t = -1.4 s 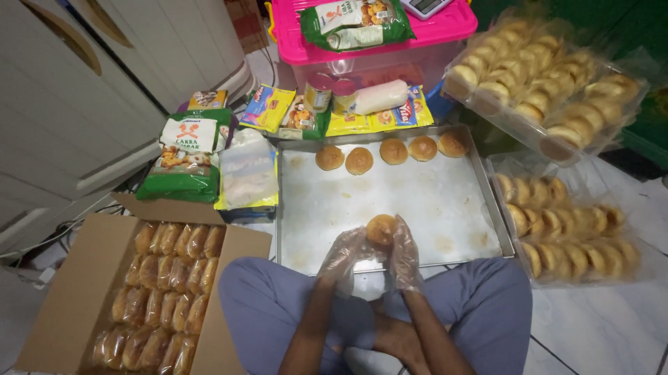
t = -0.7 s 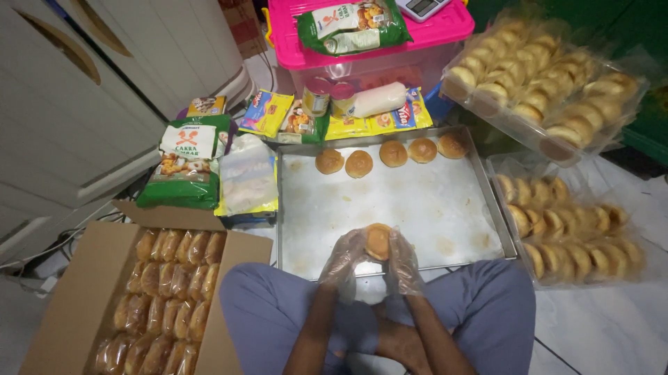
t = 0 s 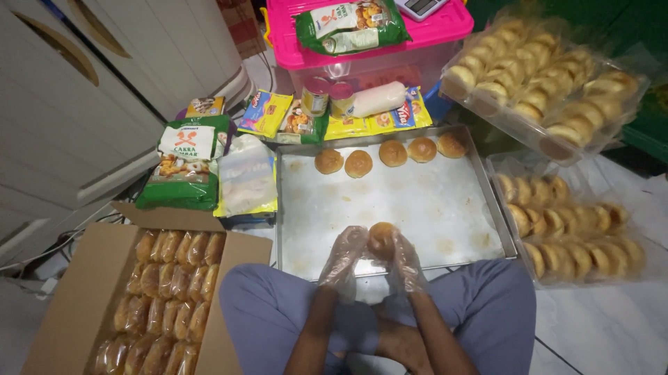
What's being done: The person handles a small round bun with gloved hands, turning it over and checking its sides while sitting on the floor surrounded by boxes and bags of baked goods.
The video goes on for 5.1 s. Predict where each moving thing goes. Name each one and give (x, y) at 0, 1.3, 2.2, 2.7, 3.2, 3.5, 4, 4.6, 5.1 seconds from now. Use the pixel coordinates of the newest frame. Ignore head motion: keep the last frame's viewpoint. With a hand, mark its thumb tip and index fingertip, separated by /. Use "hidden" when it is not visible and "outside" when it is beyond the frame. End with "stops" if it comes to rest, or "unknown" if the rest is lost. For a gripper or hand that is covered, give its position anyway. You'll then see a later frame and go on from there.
right hand: (385, 222)/(378, 227) (385, 236)/(385, 230) (386, 234)/(386, 228) (368, 239)/(379, 232) (382, 228)/(384, 223) (368, 235)/(384, 225) (383, 237)/(384, 228) (391, 230)/(389, 228) (363, 235)/(387, 221)

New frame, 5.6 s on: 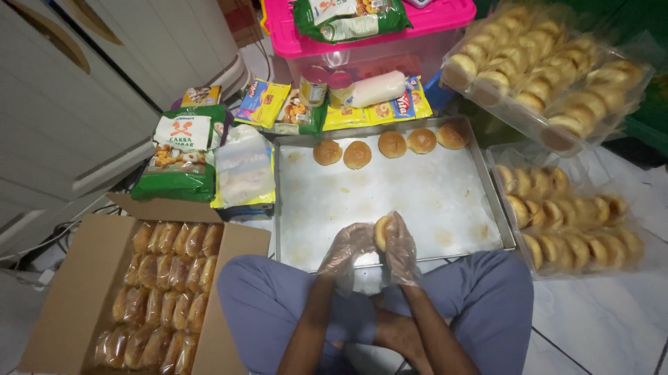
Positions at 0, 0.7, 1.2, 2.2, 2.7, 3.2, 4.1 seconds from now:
left hand: (374, 236)/(373, 225) (371, 235)/(372, 228) (370, 236)/(371, 227) (377, 243)/(374, 224) (373, 228)/(371, 224) (369, 226)/(368, 222) (362, 228)/(368, 225)
right hand: (389, 223)/(391, 213) (382, 229)/(390, 221) (392, 227)/(393, 220) (357, 234)/(380, 216) (385, 226)/(390, 216) (387, 218)/(383, 216) (371, 230)/(382, 218)

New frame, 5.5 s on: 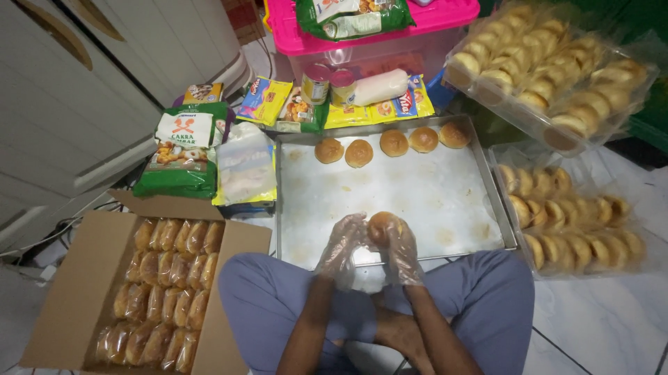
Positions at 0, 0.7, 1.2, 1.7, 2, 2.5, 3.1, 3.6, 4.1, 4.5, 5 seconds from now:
left hand: (361, 229)/(359, 214) (356, 228)/(360, 218) (357, 224)/(363, 218) (356, 247)/(359, 217) (351, 223)/(361, 217) (356, 219)/(360, 217) (358, 234)/(360, 214) (360, 237)/(367, 217) (357, 244)/(358, 213) (354, 252)/(356, 223) (354, 232)/(360, 212)
right hand: (387, 220)/(388, 215) (392, 220)/(391, 219) (382, 221)/(384, 217) (369, 228)/(389, 212) (391, 223)/(391, 220) (379, 225)/(379, 221) (366, 230)/(385, 212) (392, 228)/(394, 215) (377, 230)/(388, 210) (397, 217)/(393, 217) (376, 219)/(385, 212)

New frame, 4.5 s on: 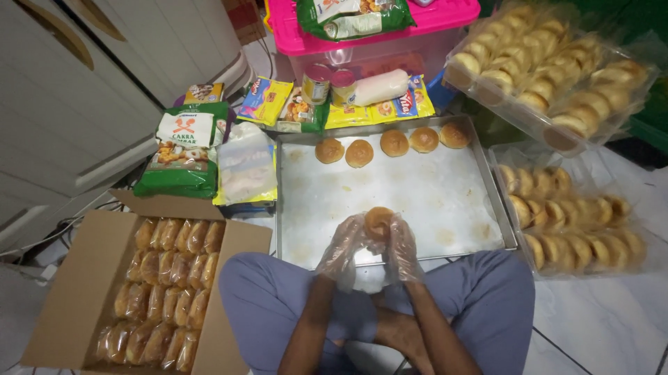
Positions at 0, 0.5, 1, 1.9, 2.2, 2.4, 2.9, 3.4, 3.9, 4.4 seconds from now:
left hand: (354, 250)/(356, 222) (355, 230)/(360, 211) (363, 236)/(374, 215) (361, 224)/(362, 215) (367, 221)/(375, 220) (365, 227)/(367, 215) (356, 218)/(361, 222) (374, 240)/(369, 226) (362, 226)/(367, 222) (369, 228)/(367, 222)
right hand: (397, 215)/(394, 216) (376, 218)/(385, 210) (387, 215)/(381, 218) (388, 217)/(387, 218) (395, 220)/(387, 215) (387, 219)/(382, 215) (366, 235)/(378, 221) (381, 217)/(378, 223) (375, 224)/(390, 214) (382, 225)/(388, 212)

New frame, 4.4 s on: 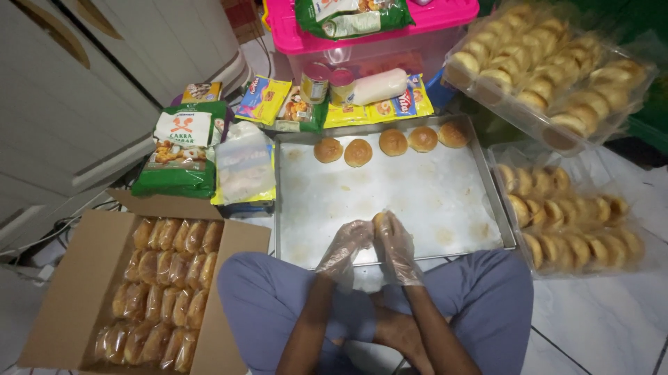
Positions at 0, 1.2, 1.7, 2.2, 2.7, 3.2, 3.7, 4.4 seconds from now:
right hand: (381, 224)/(387, 210) (389, 220)/(391, 220) (392, 217)/(392, 216) (381, 216)/(382, 213) (377, 233)/(379, 219) (389, 218)/(393, 208) (388, 229)/(393, 218) (379, 243)/(396, 219)

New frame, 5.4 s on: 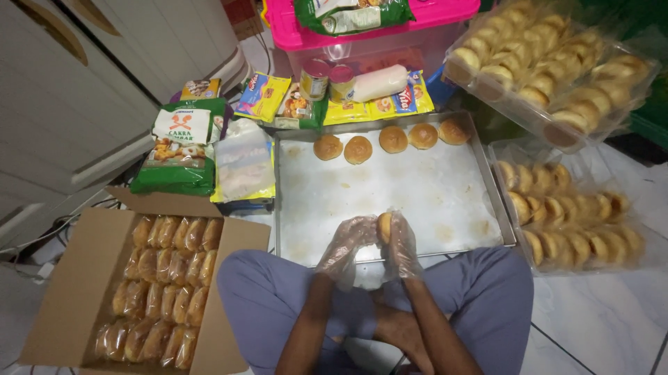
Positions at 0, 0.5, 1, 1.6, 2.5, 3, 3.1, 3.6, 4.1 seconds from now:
left hand: (365, 238)/(368, 214) (367, 217)/(366, 213) (358, 222)/(362, 211) (360, 236)/(372, 223) (360, 219)/(361, 214) (366, 228)/(370, 218) (365, 217)/(366, 212) (356, 227)/(362, 212) (368, 247)/(368, 219)
right hand: (389, 216)/(382, 220) (386, 237)/(397, 217) (390, 216)/(389, 214) (391, 211)/(383, 213) (394, 214)/(388, 214) (386, 213)/(383, 217) (386, 221)/(389, 212) (371, 220)/(384, 212) (397, 213)/(388, 211)

